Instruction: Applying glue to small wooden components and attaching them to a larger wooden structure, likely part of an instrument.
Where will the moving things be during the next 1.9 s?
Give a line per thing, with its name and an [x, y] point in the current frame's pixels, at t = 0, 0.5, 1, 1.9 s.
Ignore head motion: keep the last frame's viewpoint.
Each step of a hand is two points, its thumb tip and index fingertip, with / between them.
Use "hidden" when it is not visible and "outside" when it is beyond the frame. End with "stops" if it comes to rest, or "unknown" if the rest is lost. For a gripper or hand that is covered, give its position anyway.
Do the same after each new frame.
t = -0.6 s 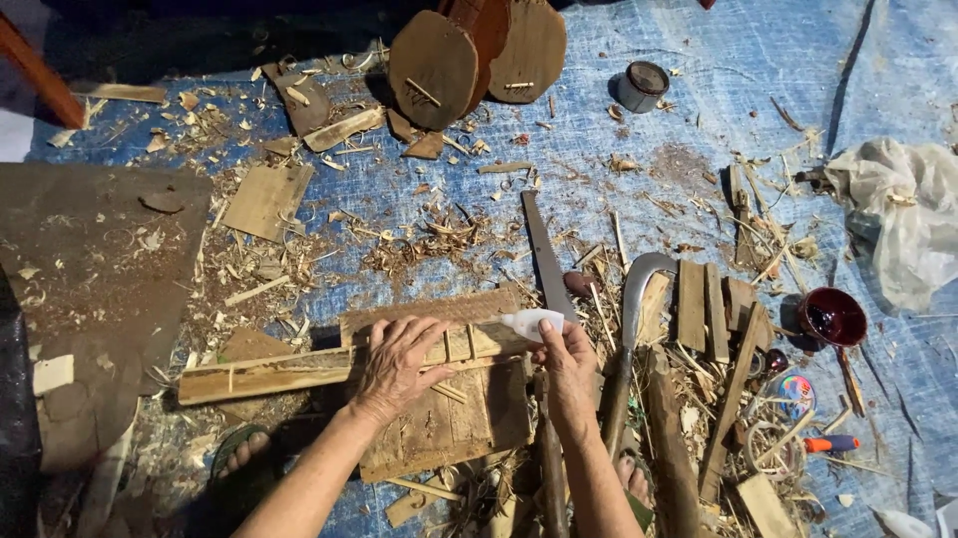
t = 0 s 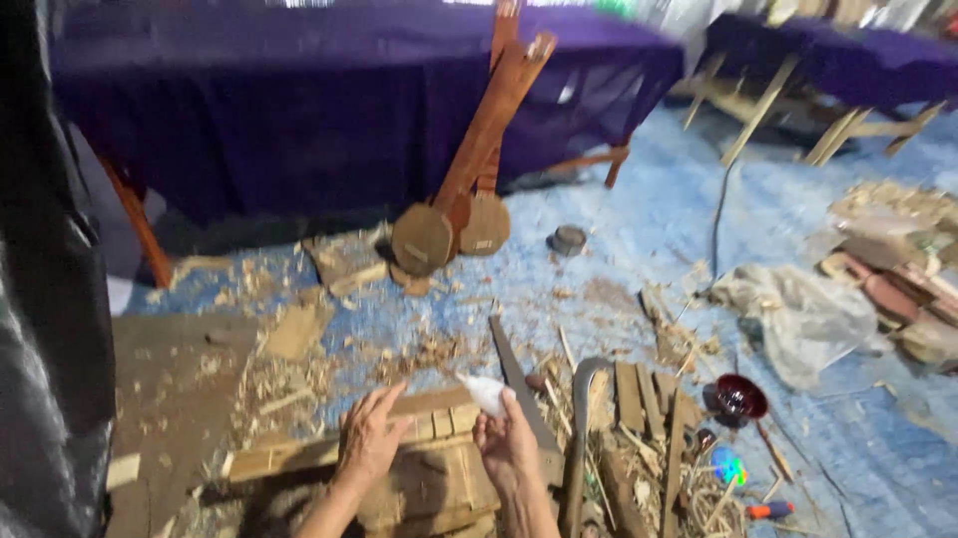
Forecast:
small white glue bottle: [486, 393] [504, 392] [478, 432] [487, 419]
left hand: [409, 421]/[403, 384] [404, 414]/[401, 387] [407, 450]/[409, 414] [429, 443]/[427, 410]
right hand: [508, 394]/[494, 394] [518, 404]/[509, 400] [473, 439]/[485, 428] [483, 423]/[493, 419]

